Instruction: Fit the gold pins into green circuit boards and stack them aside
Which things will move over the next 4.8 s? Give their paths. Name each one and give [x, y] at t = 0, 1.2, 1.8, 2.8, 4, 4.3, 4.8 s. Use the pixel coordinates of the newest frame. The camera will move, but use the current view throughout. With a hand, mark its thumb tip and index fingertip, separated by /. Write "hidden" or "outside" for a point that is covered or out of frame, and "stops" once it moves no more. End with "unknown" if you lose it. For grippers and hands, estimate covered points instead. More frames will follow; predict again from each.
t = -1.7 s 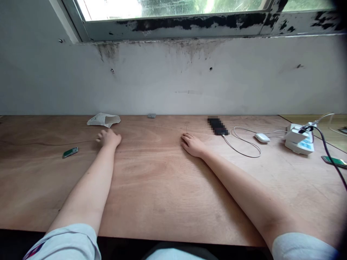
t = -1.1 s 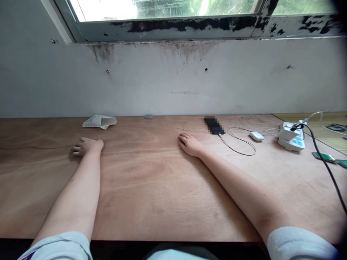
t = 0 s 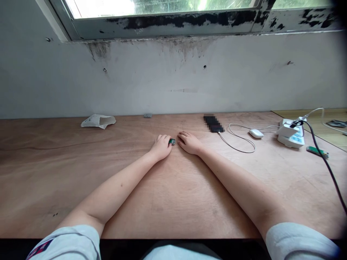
green circuit board: [171, 142] [175, 147] [177, 148] [174, 143] stops
left hand: [171, 143]/[172, 141] [178, 151]/[179, 145] [179, 151]/[179, 145] [174, 145]/[174, 142] stops
right hand: [179, 141]/[177, 137] [185, 138]/[180, 137] [186, 138]/[180, 137] [185, 132]/[184, 131] [178, 138]/[178, 139] [179, 138]/[177, 139] [179, 139]/[178, 135]

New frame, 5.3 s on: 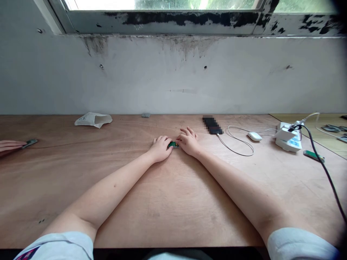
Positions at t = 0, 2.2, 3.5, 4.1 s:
right hand: [177, 141]/[177, 139] [180, 143]/[178, 146] [175, 140]/[181, 126] [175, 142]/[180, 131]

